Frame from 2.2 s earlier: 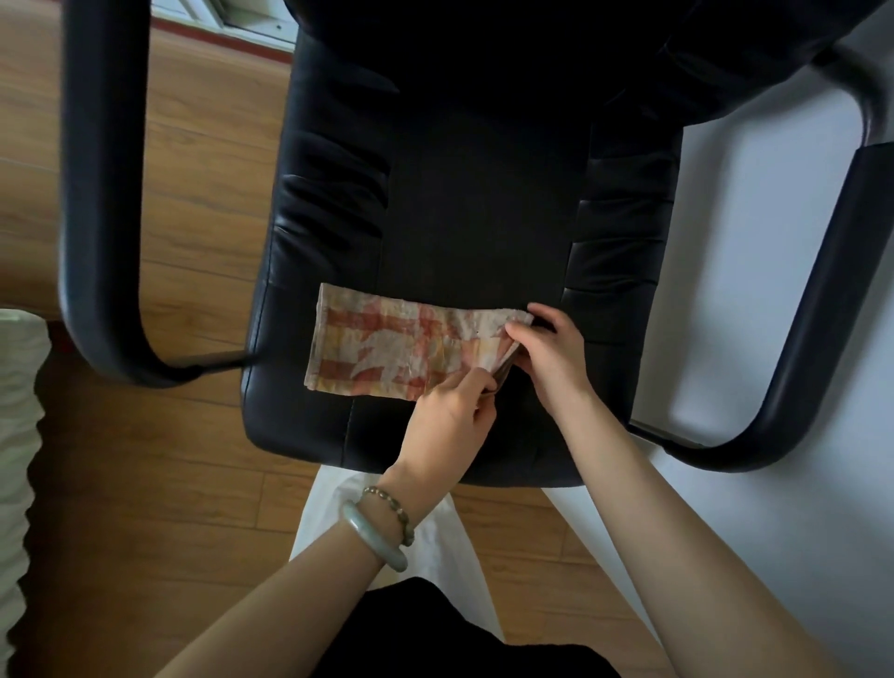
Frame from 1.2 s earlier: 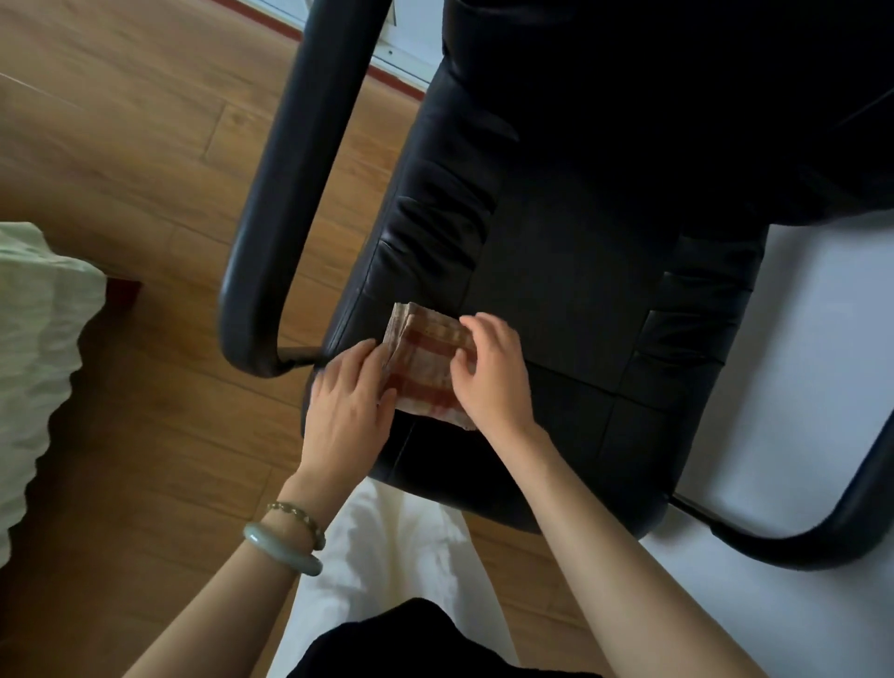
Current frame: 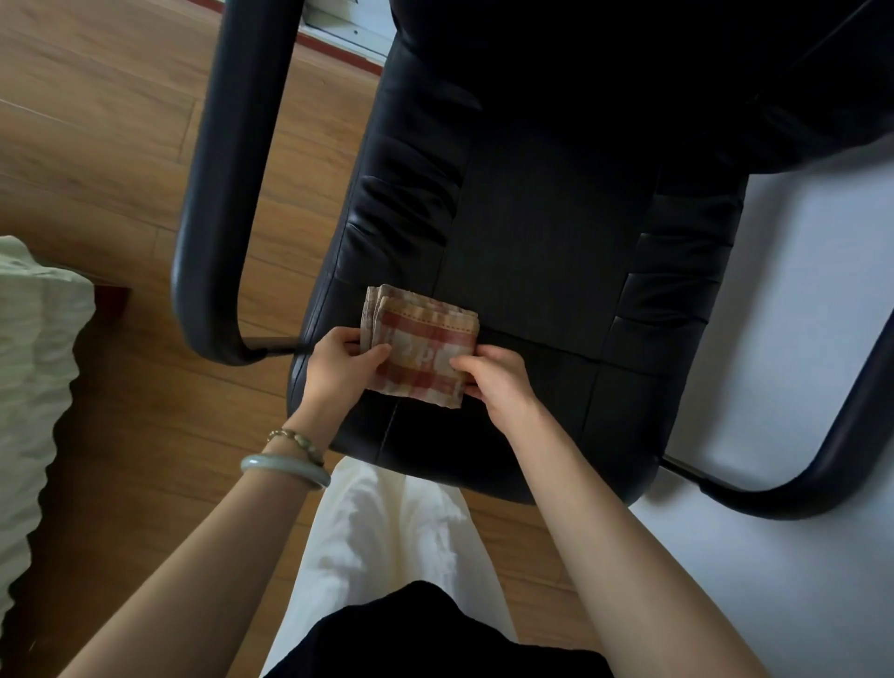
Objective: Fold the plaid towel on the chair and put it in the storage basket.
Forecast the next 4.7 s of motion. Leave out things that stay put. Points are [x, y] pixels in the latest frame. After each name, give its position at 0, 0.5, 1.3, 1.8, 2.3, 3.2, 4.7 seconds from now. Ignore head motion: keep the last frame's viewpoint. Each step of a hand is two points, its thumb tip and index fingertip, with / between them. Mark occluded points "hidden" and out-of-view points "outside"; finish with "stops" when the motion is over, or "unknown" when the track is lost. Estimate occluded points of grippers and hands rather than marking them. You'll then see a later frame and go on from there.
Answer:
red and beige plaid towel: [420, 345] [462, 365] hidden hidden hidden hidden hidden
left hand: [387, 343]/[370, 332] [411, 384]/[417, 338] unknown
right hand: [451, 362]/[448, 353] [516, 385]/[507, 351] unknown

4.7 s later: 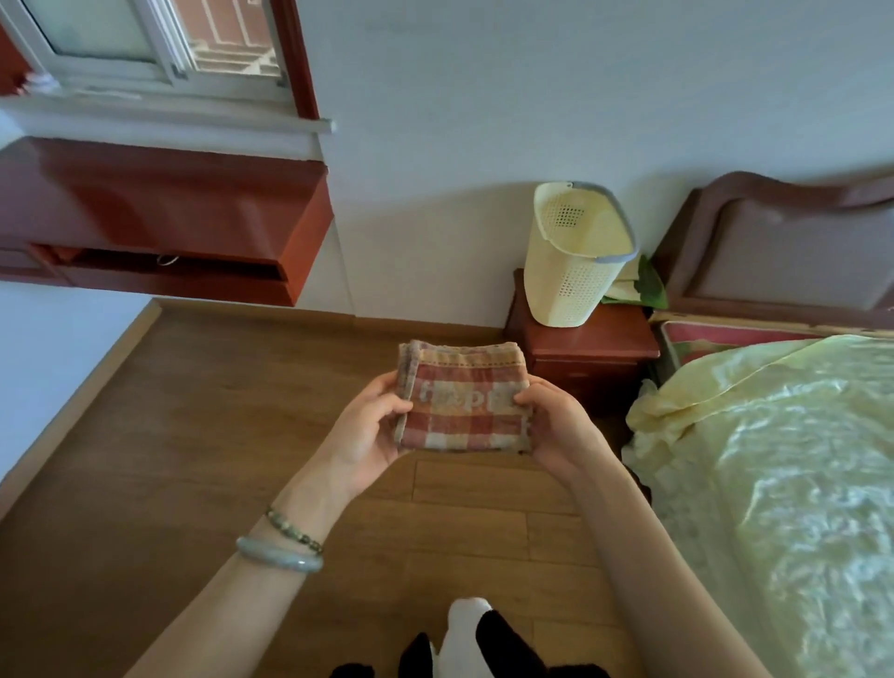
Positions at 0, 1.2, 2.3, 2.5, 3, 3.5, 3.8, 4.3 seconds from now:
red and beige plaid towel: [464, 397] [499, 167] [579, 225] [579, 244] [563, 291] [562, 309] stops
left hand: [410, 404]/[425, 375] [474, 159]/[484, 147] [564, 212]/[576, 212] [568, 231]/[580, 231] [561, 277]/[568, 280] [553, 290]/[565, 295] stops
right hand: [511, 401]/[495, 383] [518, 173]/[517, 167] [587, 233]/[594, 230] [588, 256]/[593, 254] [571, 297]/[575, 304] [562, 313]/[571, 322] [560, 309]/[577, 321] [563, 301]/[574, 312]

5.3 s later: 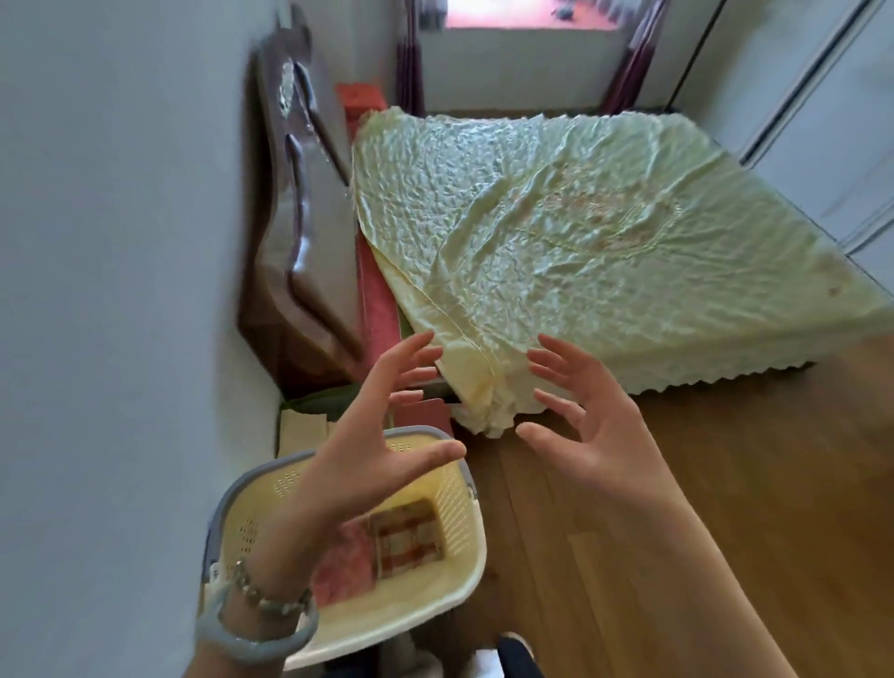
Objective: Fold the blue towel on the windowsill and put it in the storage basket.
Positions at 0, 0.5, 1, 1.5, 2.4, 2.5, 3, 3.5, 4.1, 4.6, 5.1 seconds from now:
left hand: [471, 451]/[433, 331] outside outside outside outside outside outside outside outside outside outside
right hand: [514, 430]/[537, 336] outside outside outside outside outside outside outside outside outside outside

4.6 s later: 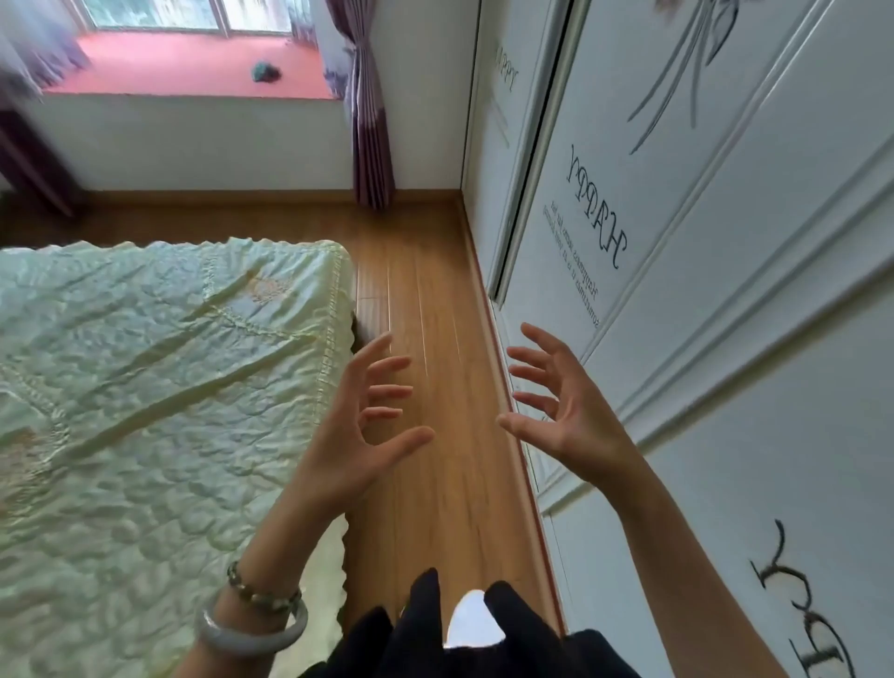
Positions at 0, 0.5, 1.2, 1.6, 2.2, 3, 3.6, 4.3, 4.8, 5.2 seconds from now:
left hand: [435, 435]/[395, 332] [441, 204]/[413, 148] [394, 85]/[368, 55] [354, 37]/[330, 12] outside outside outside [239, 40]/[240, 38] [254, 70]/[256, 70] [248, 41]/[249, 45]
right hand: [491, 421]/[518, 324] [471, 210]/[484, 151] [420, 90]/[425, 49] [379, 38]/[380, 1] outside outside outside [258, 34]/[259, 29] [264, 60]/[265, 58] [249, 50]/[248, 46]

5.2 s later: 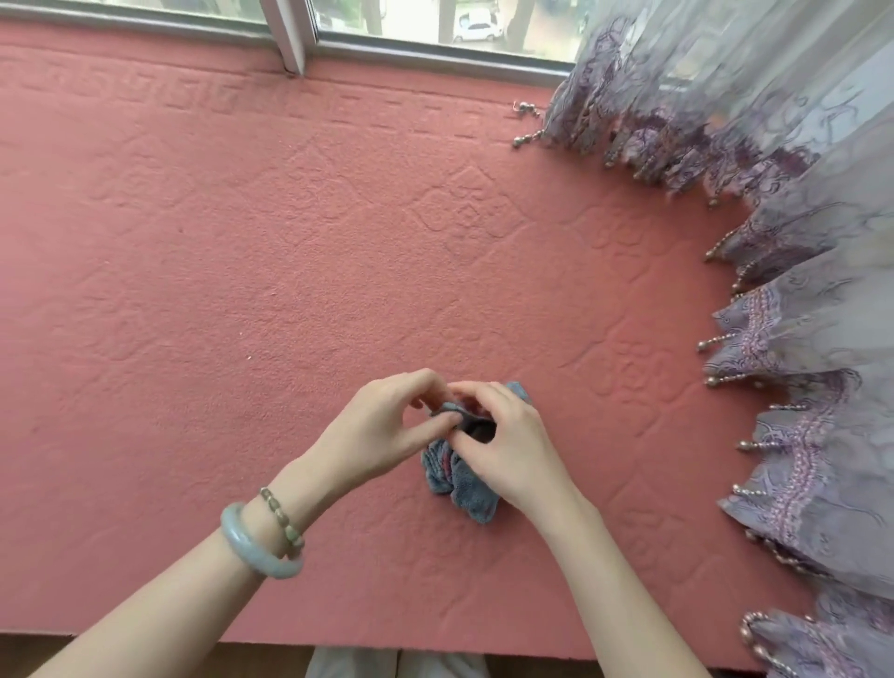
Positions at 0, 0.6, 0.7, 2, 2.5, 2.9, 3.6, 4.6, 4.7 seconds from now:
blue towel with pink dots: [468, 456] [516, 457] [537, 448] hidden [415, 599] [416, 471] [422, 441] [420, 490] [421, 492]
left hand: [457, 418]/[450, 408] [443, 487]/[431, 472] [401, 480]/[399, 476] unknown
right hand: [447, 428]/[439, 390] [593, 429]/[604, 426] [684, 402]/[716, 403] unknown

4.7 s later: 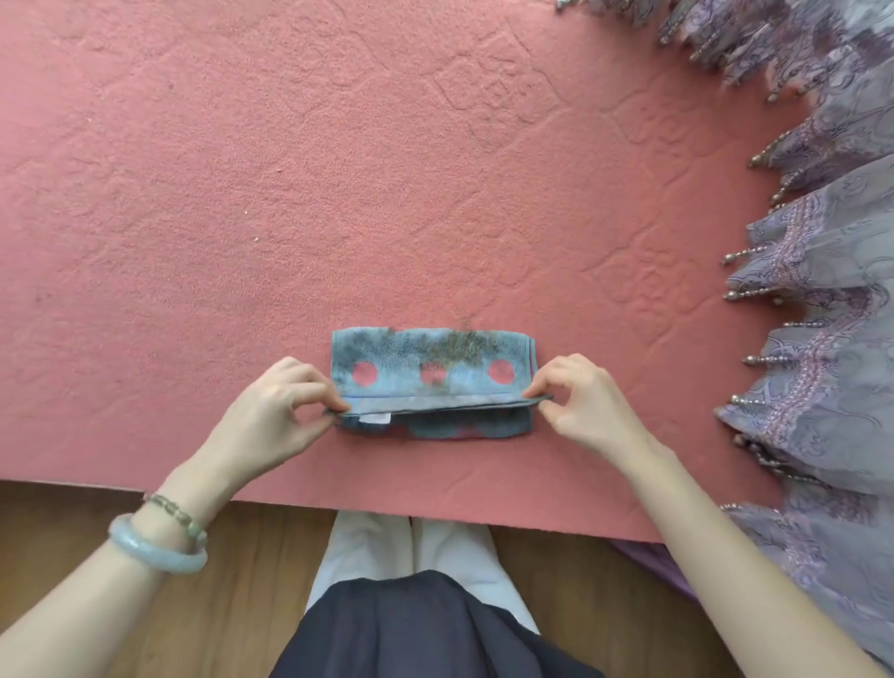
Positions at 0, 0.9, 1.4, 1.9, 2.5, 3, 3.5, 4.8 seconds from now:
blue towel with pink dots: [433, 383] [432, 386] [425, 387] [386, 390] [376, 387] [379, 387] [381, 386] outside
left hand: [336, 425]/[342, 418] [530, 440]/[528, 406] [528, 435]/[507, 426] [375, 418]/[360, 423] [347, 415]/[341, 362] [356, 408]/[333, 351] [358, 380]/[342, 366] unknown
right hand: [547, 408]/[528, 402] [544, 355]/[522, 347] [522, 351]/[516, 347] [381, 336]/[377, 341] [400, 369]/[394, 326] [411, 394]/[418, 343] [403, 394]/[410, 380] outside

